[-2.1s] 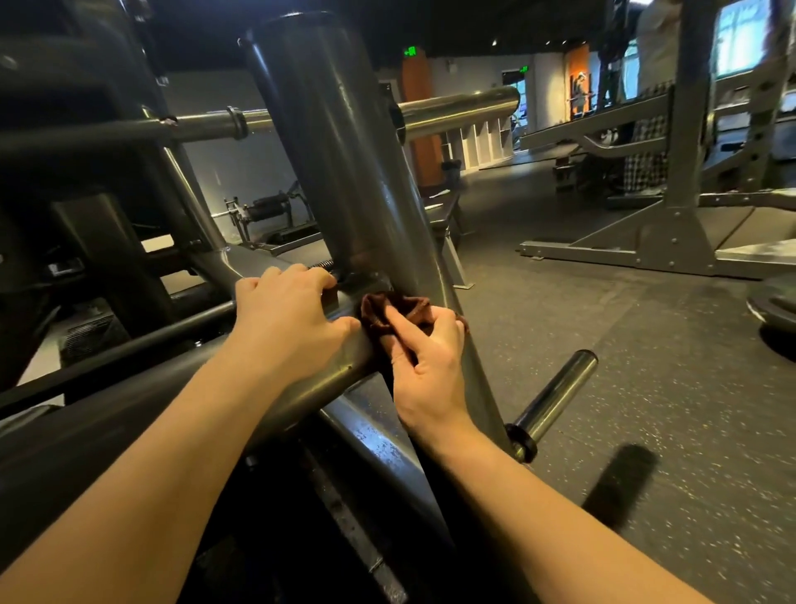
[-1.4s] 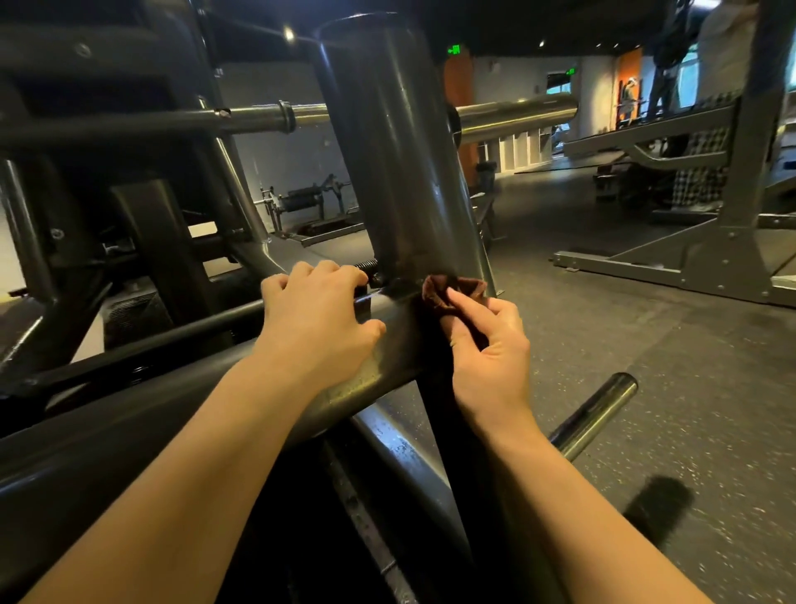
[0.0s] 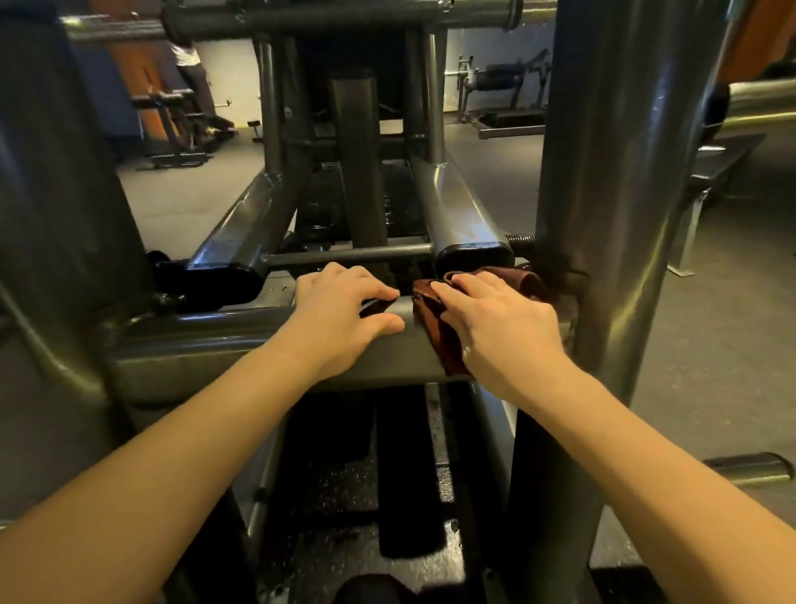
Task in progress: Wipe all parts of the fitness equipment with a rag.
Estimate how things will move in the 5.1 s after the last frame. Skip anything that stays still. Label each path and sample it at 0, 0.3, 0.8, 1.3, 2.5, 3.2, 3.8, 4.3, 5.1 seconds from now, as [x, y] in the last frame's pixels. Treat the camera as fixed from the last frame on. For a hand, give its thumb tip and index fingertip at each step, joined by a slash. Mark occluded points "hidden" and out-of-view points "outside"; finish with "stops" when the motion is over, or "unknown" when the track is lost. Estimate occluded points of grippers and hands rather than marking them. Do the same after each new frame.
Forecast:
dark brown rag: [479, 305] [497, 317] [349, 314] [449, 328] [505, 332] [246, 326] [208, 329] [277, 341] [443, 331]
left hand: [401, 309]/[400, 279] [354, 319]/[347, 293] [225, 341]/[213, 314] [318, 343]/[305, 307] [318, 341]/[308, 301] [178, 365]/[152, 327] [130, 379]/[76, 347] [119, 385]/[73, 353] [220, 388]/[190, 339]
right hand: [447, 318]/[433, 269] [483, 317]/[476, 278] [323, 343]/[320, 300] [411, 360]/[409, 309] [468, 353]/[480, 303] [215, 347]/[204, 296] [175, 351]/[162, 299] [264, 385]/[244, 345] [417, 359]/[424, 307]

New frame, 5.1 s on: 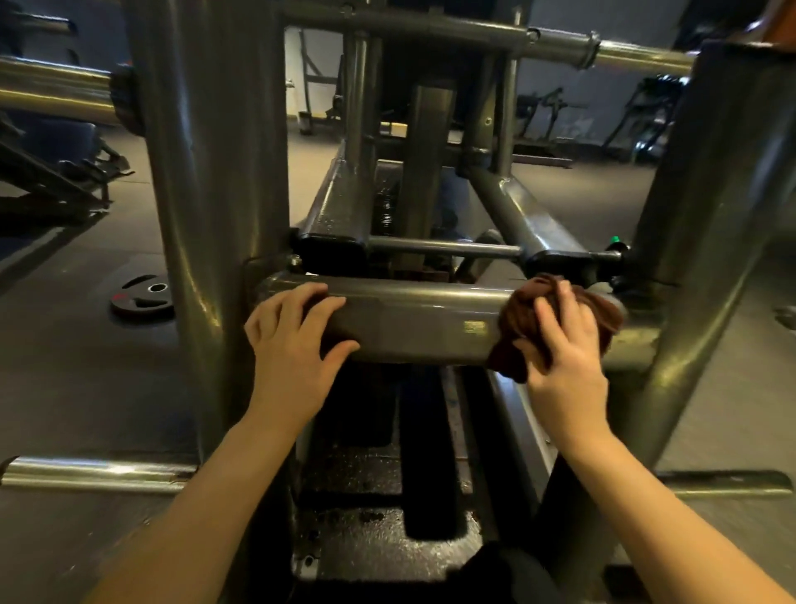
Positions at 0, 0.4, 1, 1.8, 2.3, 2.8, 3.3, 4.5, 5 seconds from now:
dark brown rag: [557, 321] [483, 329] [455, 319] [345, 361] [310, 366] [351, 302] [300, 313] [388, 285] [453, 290]
left hand: [350, 347]/[335, 298] [348, 345]/[331, 298] [322, 349]/[313, 308] [345, 365]/[331, 324] [294, 346]/[292, 324] [371, 339]/[370, 293] [317, 346]/[312, 305] [386, 282]/[390, 273] [464, 288]/[464, 274]
right hand: [527, 343]/[541, 298] [436, 360]/[453, 308] [413, 351]/[419, 302] [359, 343]/[332, 335] [339, 346]/[312, 335] [419, 342]/[412, 297] [425, 350]/[415, 303] [526, 334]/[515, 301] [552, 327]/[546, 296]

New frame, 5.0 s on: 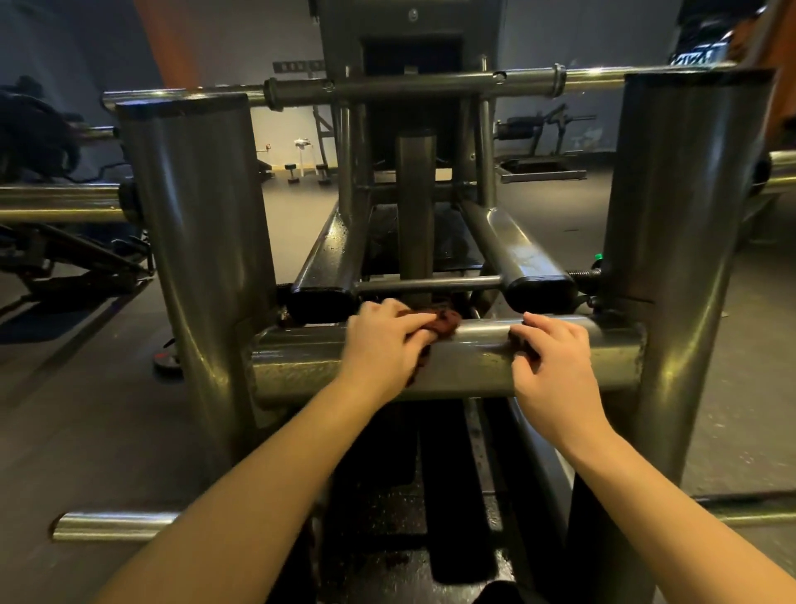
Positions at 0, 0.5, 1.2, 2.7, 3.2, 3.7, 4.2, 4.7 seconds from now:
dark brown rag: [423, 329] [430, 345] [433, 327] [489, 378] [531, 383] [367, 420] [308, 455] [320, 386]
left hand: [430, 326]/[433, 312] [427, 322]/[434, 309] [383, 340]/[377, 313] [377, 339]/[369, 313] [375, 345]/[369, 316] [372, 435]/[372, 400] [308, 433]/[303, 411] [332, 401]/[325, 377]
right hand: [521, 355]/[513, 325] [455, 342]/[438, 328] [426, 334]/[417, 313] [437, 382]/[469, 351] [479, 394]/[501, 363] [375, 432]/[393, 383] [333, 453]/[306, 415] [400, 399]/[384, 363]

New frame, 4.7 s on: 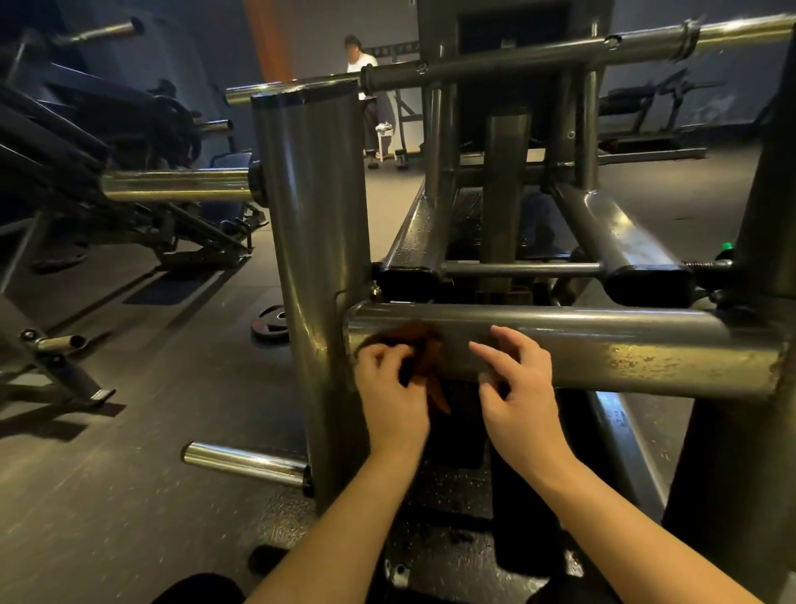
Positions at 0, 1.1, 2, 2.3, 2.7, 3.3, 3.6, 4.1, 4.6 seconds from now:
dark brown rag: [408, 359] [350, 343] [349, 191] [312, 95] [307, 131] [321, 126] [306, 125] [308, 124] [339, 191]
left hand: [418, 374]/[413, 350] [354, 325]/[338, 319] [288, 185]/[291, 171] [309, 163]/[279, 140] [305, 170]/[271, 134] [304, 170]/[266, 132] [300, 168]/[266, 139] [298, 195]/[257, 154] [301, 229]/[264, 187]
right hand: [487, 379]/[474, 342] [441, 367]/[431, 329] [367, 155]/[366, 136] [294, 67]/[281, 60] [235, 77]/[248, 87] [283, 73]/[294, 101] [261, 76]/[273, 100] [303, 82]/[301, 84] [338, 164]/[333, 159]

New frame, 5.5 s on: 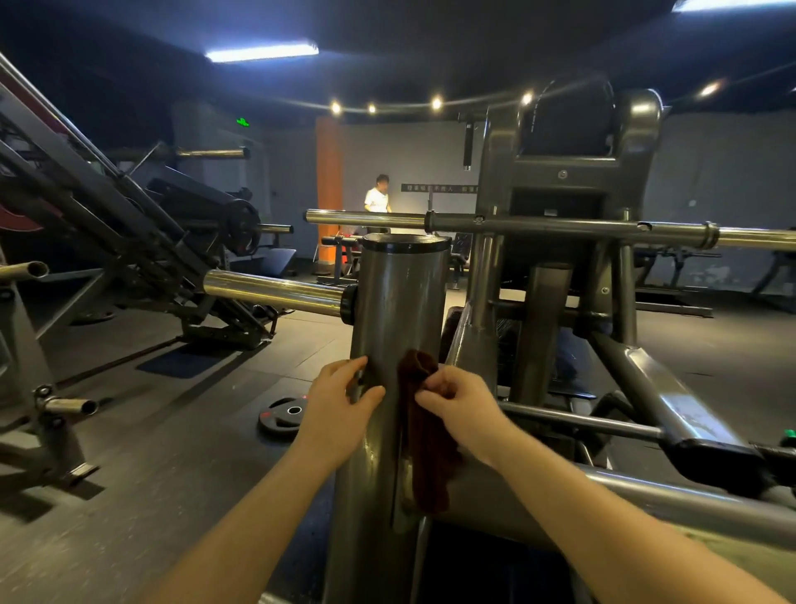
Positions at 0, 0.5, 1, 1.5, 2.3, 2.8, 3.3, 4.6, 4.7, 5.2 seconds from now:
dark brown rag: [427, 426] [404, 452] [378, 501] [379, 489] [391, 332] [392, 294] [387, 316] [378, 441] [374, 484] [386, 406]
left hand: [378, 387]/[366, 356] [384, 418]/[389, 411] [367, 438]/[363, 410] [366, 462]/[370, 449] [402, 311]/[363, 267] [404, 274]/[372, 239] [406, 294]/[369, 259] [386, 433]/[349, 388] [384, 479]/[345, 433] [399, 393]/[360, 357]
right hand: [420, 395]/[419, 390] [430, 402]/[414, 393] [402, 466]/[404, 427] [396, 462]/[378, 447] [410, 295]/[405, 284] [449, 305]/[447, 262] [448, 322]/[444, 285] [440, 411]/[424, 373] [439, 421]/[425, 382] [439, 418]/[424, 383]

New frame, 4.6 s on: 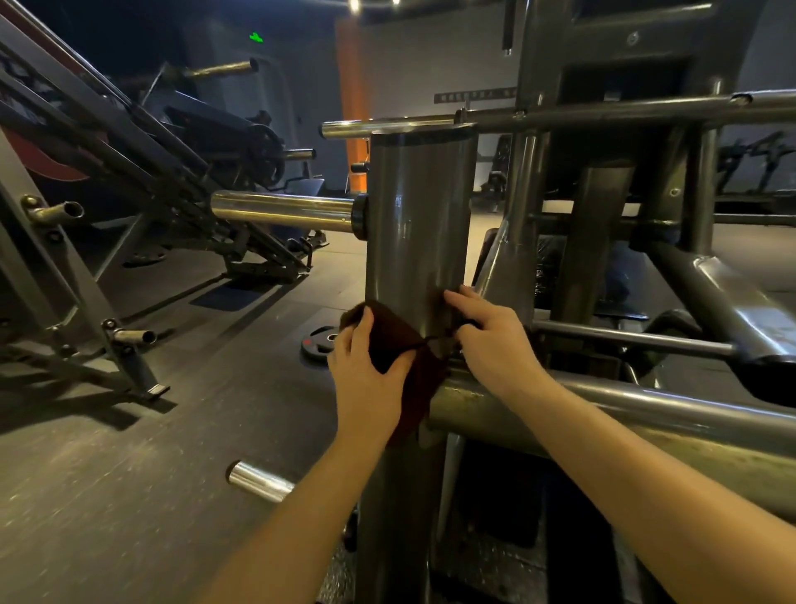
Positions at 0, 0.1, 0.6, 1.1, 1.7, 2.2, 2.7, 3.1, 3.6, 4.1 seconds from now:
dark brown rag: [398, 361] [396, 402] [405, 326] [389, 425] [463, 316] [445, 281] [451, 274] [435, 342] [406, 285] [370, 312]
left hand: [407, 353]/[366, 308] [406, 398]/[365, 353] [418, 311]/[374, 274] [390, 401]/[381, 380] [426, 295]/[419, 260] [405, 330]/[384, 282] [396, 336]/[372, 277] [382, 358]/[365, 311] [370, 402]/[364, 362] [366, 418]/[365, 380]
right hand: [465, 328]/[447, 289] [464, 339]/[447, 299] [463, 336]/[447, 299] [460, 338]/[445, 310] [490, 281]/[481, 274] [440, 279]/[463, 240] [449, 234]/[467, 215] [423, 347]/[442, 316] [390, 299]/[401, 260] [367, 347]/[360, 316]

